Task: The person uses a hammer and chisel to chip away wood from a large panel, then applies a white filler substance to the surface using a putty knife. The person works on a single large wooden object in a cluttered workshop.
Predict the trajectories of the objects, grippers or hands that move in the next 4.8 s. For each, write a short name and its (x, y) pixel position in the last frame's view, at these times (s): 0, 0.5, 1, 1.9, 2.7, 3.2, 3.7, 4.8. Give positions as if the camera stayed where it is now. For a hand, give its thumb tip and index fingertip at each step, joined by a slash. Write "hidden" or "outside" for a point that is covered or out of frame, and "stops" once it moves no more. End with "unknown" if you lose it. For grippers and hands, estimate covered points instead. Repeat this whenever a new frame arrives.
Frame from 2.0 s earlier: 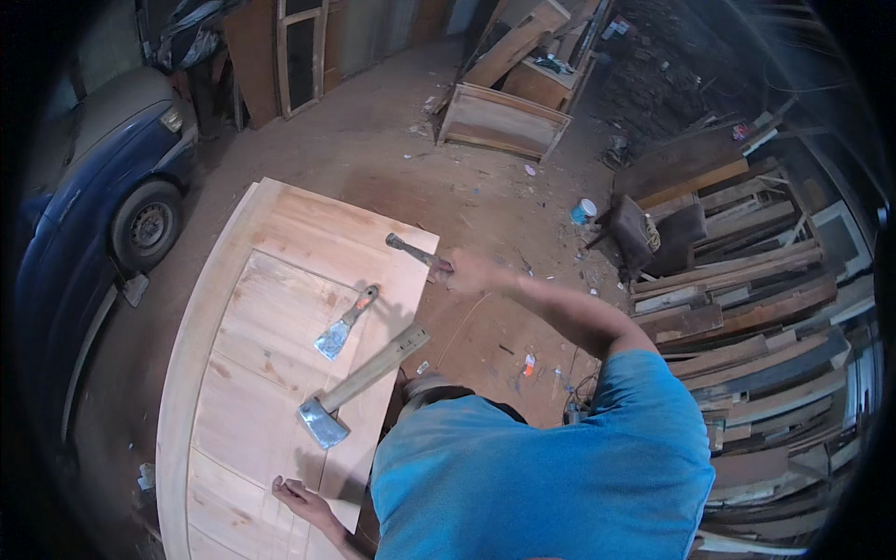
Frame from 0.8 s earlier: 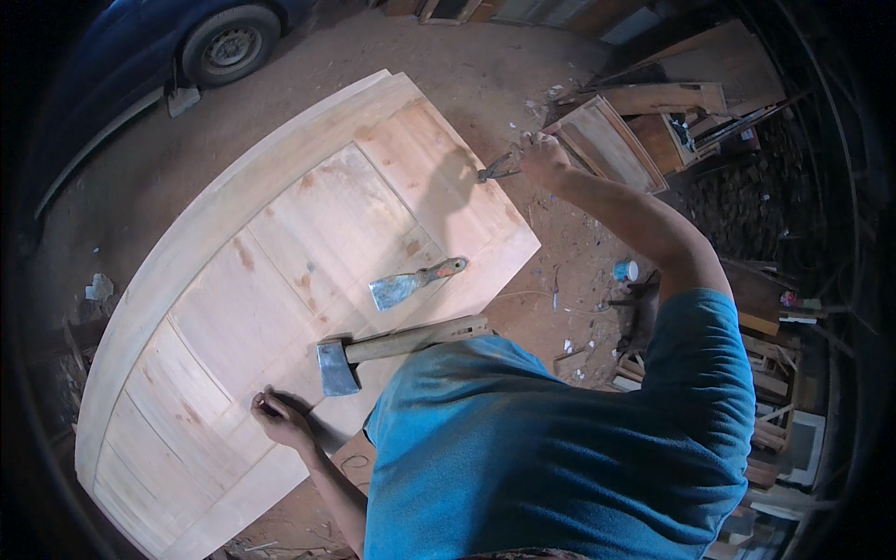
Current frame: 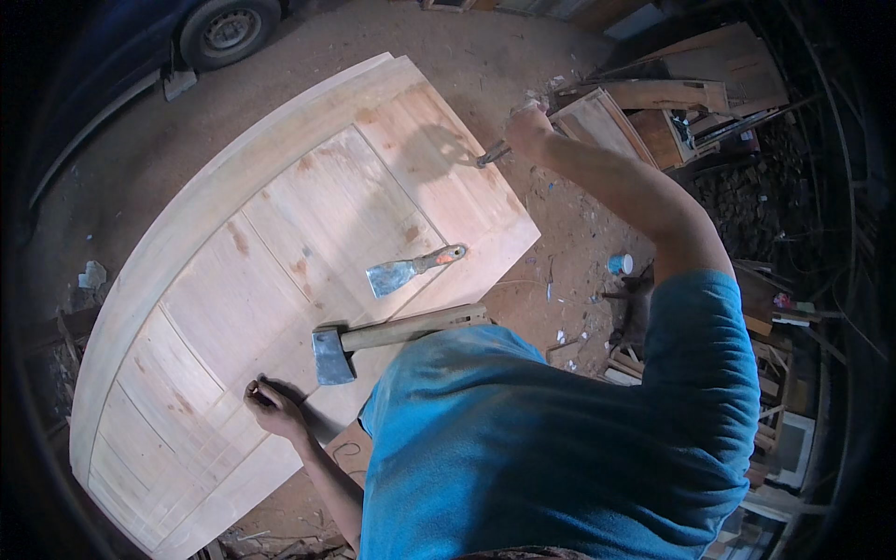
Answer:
metal pincers with red handles: (500, 150) (499, 150) (500, 148) (451, 285) (503, 247) (481, 257) (487, 254) (493, 241)
left hand: (259, 385)/(255, 382) (259, 384)/(255, 382) (259, 384)/(257, 383) (353, 268)/(388, 257) (353, 261)/(378, 237) (310, 361)/(310, 352) (363, 324)/(364, 319) (398, 314)/(405, 309)
right hand: (528, 146)/(528, 137) (534, 149)/(528, 142) (524, 145)/(523, 139) (442, 320)/(440, 326) (511, 276)/(484, 281) (492, 279)/(483, 280) (496, 278)/(475, 242) (489, 270)/(475, 234)

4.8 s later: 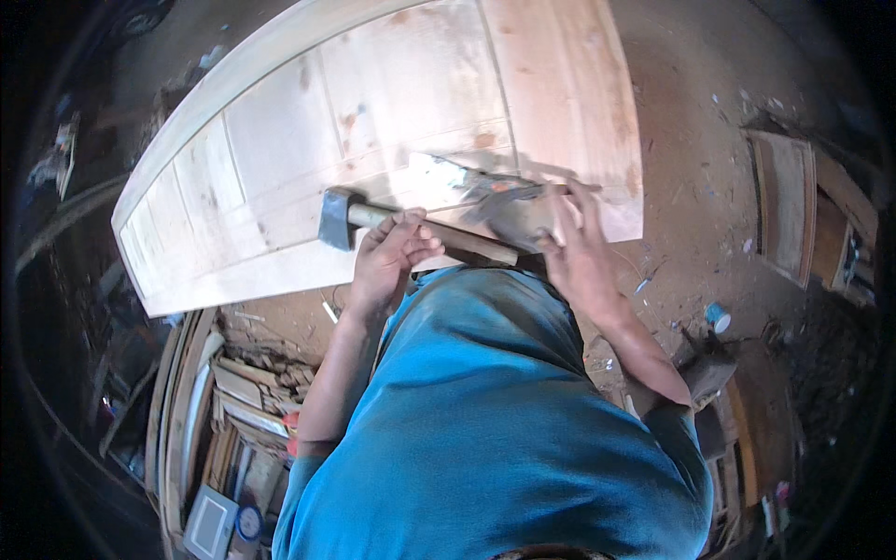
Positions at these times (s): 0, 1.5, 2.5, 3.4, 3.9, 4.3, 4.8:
metal pincers with red handles: (521, 214) (555, 146) (557, 170) stops
left hand: (408, 220)/(422, 219) (403, 172)/(402, 169) (371, 278)/(372, 266) (324, 464)/(319, 457) (409, 395)/(407, 392) (438, 378)/(441, 374) (448, 377)/(457, 376)
right hand: (545, 236)/(550, 186) (568, 164)/(584, 139) (433, 195)/(436, 183) (467, 185)/(460, 154) (445, 136)/(466, 81) (397, 54)/(421, 8) (395, 69)/(412, 34)

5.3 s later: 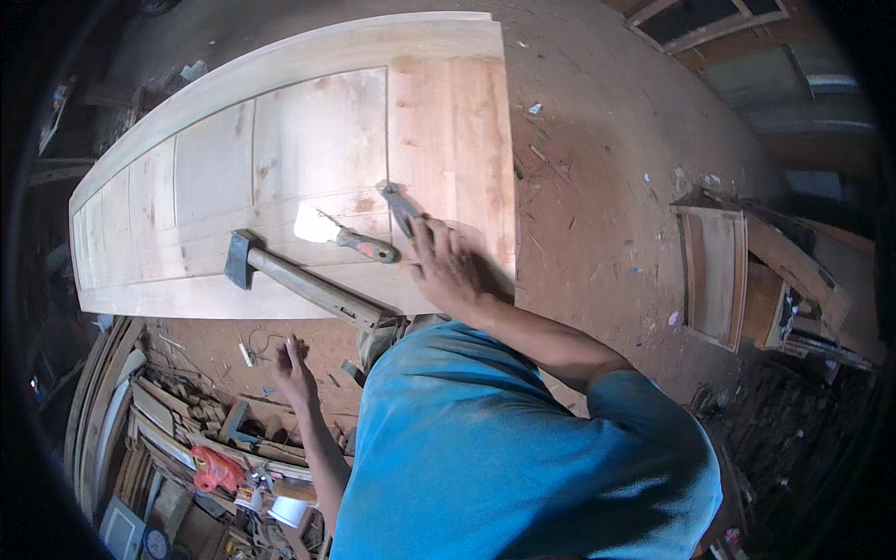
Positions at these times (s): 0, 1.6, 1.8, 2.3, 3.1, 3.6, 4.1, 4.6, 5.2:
hatchet with wooden handle: (301, 283) (491, 195) (552, 238) (562, 212) (557, 204) (569, 221) (560, 206) (563, 203) (547, 197)
left hand: (288, 340)/(295, 338) (430, 248)/(407, 224) (449, 241)/(424, 211) (449, 245)/(433, 213) unknown
right hand: (412, 265)/(418, 222) (491, 217)/(478, 172) (547, 252)/(522, 224) (563, 228)/(528, 206) (563, 222)/(524, 204) (563, 230)/(549, 203) (543, 209)/(549, 190) (540, 202)/(546, 182) (532, 201)/(539, 186)

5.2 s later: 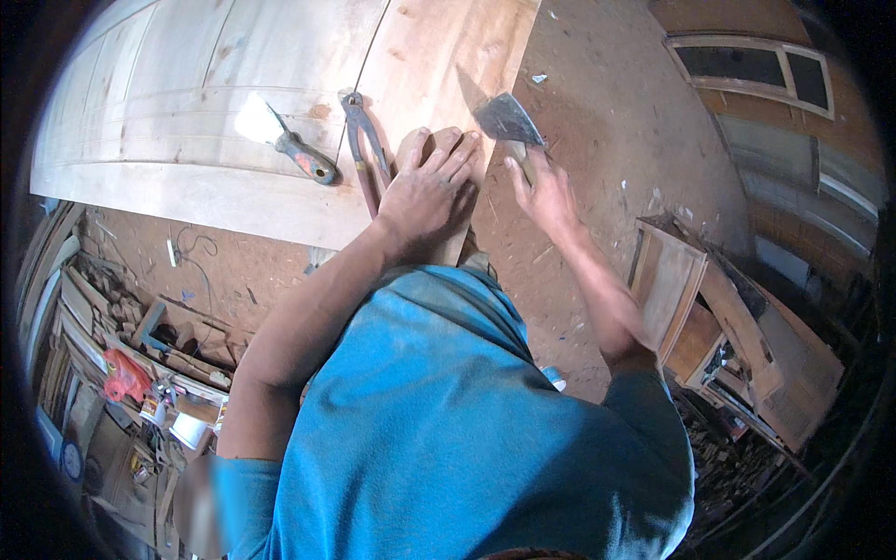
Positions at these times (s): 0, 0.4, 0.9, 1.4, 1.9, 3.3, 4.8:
hatchet with wooden handle: (528, 165) (526, 159) (531, 154) (527, 158) (535, 162) (523, 228) (517, 241)
left hand: (471, 189)/(471, 153) (465, 189)/(472, 152) (460, 190)/(471, 150) (464, 187)/(474, 149) (468, 200)/(472, 159) (447, 196)/(459, 164) (494, 77)/(502, 53)
right hand: (512, 163)/(524, 150) (513, 159)/(522, 146) (518, 156)/(527, 140) (520, 160)/(528, 146) (522, 164)/(531, 148) (512, 212)/(519, 196) (506, 230)/(513, 229)

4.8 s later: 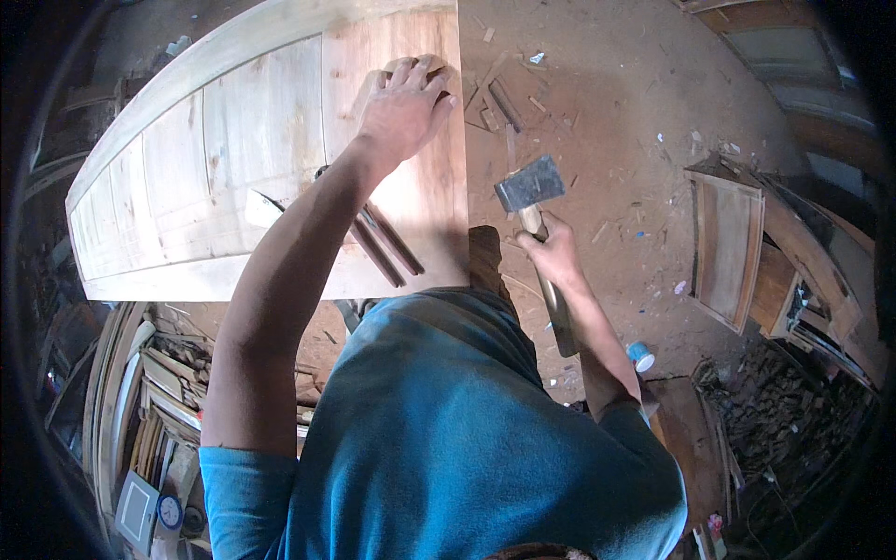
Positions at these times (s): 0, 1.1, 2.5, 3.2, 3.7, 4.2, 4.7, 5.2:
hatchet with wooden handle: (539, 241) (544, 212) (527, 191) (325, 187) (328, 195) stops
putty knife with gray and orange handle: (273, 213) (273, 213) (273, 213) (226, 254) (460, 277) (460, 228) (452, 173) (447, 122)
left hand: (445, 97)/(445, 69) (438, 53)/(433, 30) (301, 95)/(298, 108) (236, 232)/(232, 226) (411, 243)/(411, 209) (392, 243)/(386, 224) (418, 138)/(400, 94) (419, 142)/(402, 98)
right hand: (520, 235)/(529, 231) (525, 194)/(534, 191) (492, 183)/(501, 161) (277, 207)/(280, 177) (454, 290)/(473, 257) (453, 241)/(469, 213) (448, 180)/(467, 172) (446, 128)/(463, 122)

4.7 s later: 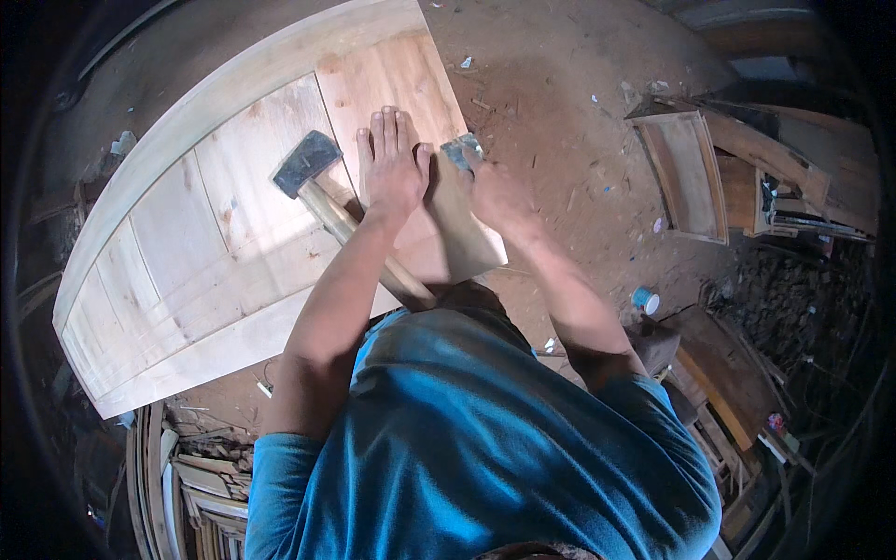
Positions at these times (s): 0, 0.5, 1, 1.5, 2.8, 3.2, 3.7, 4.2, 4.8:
metal pincers with red handles: (398, 223) (398, 223) (398, 223) (398, 223) hidden (400, 274) (399, 276) (323, 301) (289, 354)
hatchet with wooden handle: (343, 224) (343, 224) (343, 224) (343, 224) (361, 209) (356, 220) (355, 222) (287, 254) (246, 316)
putty knife with gray and orange handle: (470, 164) (457, 125) (439, 63) (439, 72) (357, 67) (379, 117) (389, 131) (396, 117) (384, 210)
left hand: (425, 146)/(399, 112) (426, 149)/(401, 115) (430, 149)/(402, 114) (428, 151)/(401, 116) (362, 207)/(308, 194) (360, 222)/(309, 205) (364, 238)/(326, 229) (294, 271)/(264, 255) (256, 326)/(235, 326)
right hand: (465, 173)/(473, 164) (451, 130)/(459, 124) (433, 75)/(438, 68) (431, 73)/(435, 57) (357, 72)/(360, 64) (367, 123)/(371, 107) (380, 143)/(387, 130) (382, 137)/(387, 115) (379, 228)/(368, 201)

